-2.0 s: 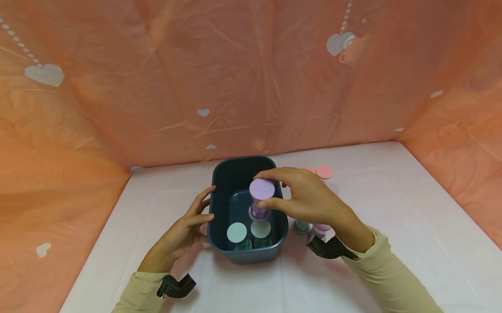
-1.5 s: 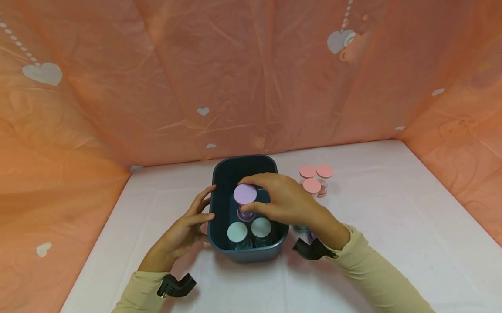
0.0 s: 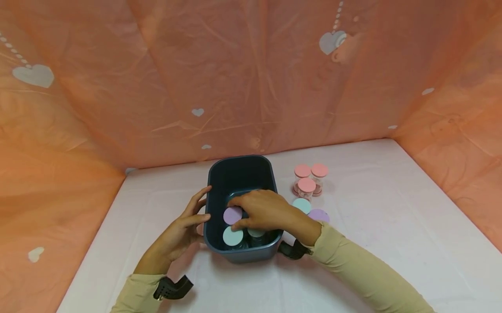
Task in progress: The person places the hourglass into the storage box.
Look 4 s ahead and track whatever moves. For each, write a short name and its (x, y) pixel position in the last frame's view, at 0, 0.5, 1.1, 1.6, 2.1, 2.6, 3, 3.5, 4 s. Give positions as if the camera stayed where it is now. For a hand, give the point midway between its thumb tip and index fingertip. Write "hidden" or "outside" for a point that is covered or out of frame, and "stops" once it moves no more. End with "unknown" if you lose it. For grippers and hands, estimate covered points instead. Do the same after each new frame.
right hand: (226, 218) (227, 217) (229, 214) (234, 210) (286, 199) (304, 217) (313, 225) (313, 217) (317, 210)

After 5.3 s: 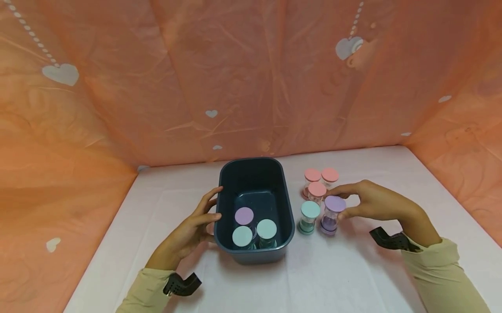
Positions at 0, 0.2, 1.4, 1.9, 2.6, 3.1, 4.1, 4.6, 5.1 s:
purple hourglass: (332, 214) (333, 211) (333, 200) (343, 199) (326, 189) (307, 185) (272, 193) (262, 208) (260, 214)
right hand: (328, 208) (330, 205) (331, 195) (337, 191) (323, 183) (304, 178) (267, 189) (256, 208) (253, 215)

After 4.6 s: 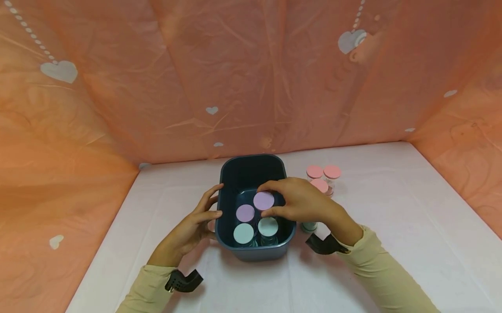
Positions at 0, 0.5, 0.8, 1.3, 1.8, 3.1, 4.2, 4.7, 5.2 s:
purple hourglass: (264, 206) (261, 212) (262, 217) stops
right hand: (257, 206) (254, 212) (255, 217) (255, 217) (254, 215) (256, 213) (291, 175) (319, 165) (324, 171)

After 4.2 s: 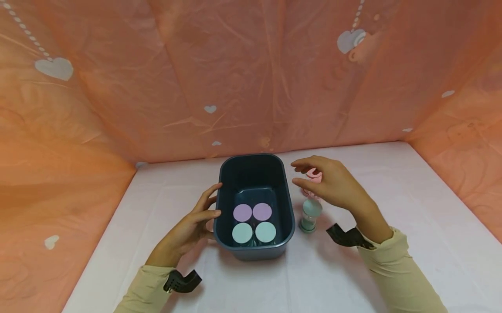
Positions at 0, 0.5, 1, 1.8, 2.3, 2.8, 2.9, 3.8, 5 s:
pink hourglass: (329, 179) (329, 179) (329, 179) (329, 179) (328, 180) (330, 180) (330, 179) (336, 165) (323, 168)
right hand: (290, 175) (318, 164) (323, 171) (324, 173) (323, 174) (324, 174) (325, 173) (334, 154) (319, 158)

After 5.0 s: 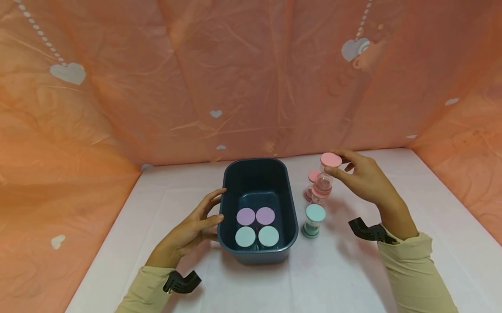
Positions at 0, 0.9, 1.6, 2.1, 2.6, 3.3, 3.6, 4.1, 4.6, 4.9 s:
pink hourglass: (327, 172) (321, 179) (301, 183) (275, 183) (253, 185) (246, 193) (246, 195) (247, 204) stops
right hand: (323, 163) (315, 171) (293, 176) (269, 176) (245, 180) (238, 188) (237, 192) (240, 203) stops

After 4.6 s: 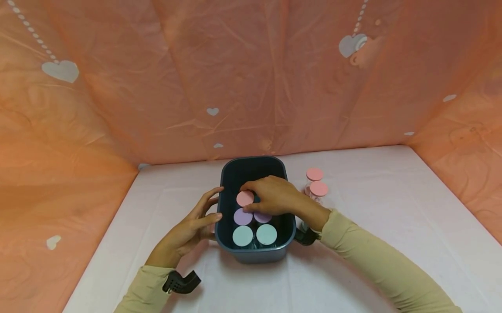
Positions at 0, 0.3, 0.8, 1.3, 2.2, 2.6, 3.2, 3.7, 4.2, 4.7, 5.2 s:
mint green hourglass: (309, 220) (309, 220) (309, 220) (309, 220) (309, 220) (309, 220) (309, 220) (309, 220) (308, 217) (308, 212) (307, 207)
right hand: (239, 201) (239, 201) (240, 200) (241, 196) (285, 195) (302, 197) (309, 212) (309, 217) (306, 212) (307, 209) (306, 205)

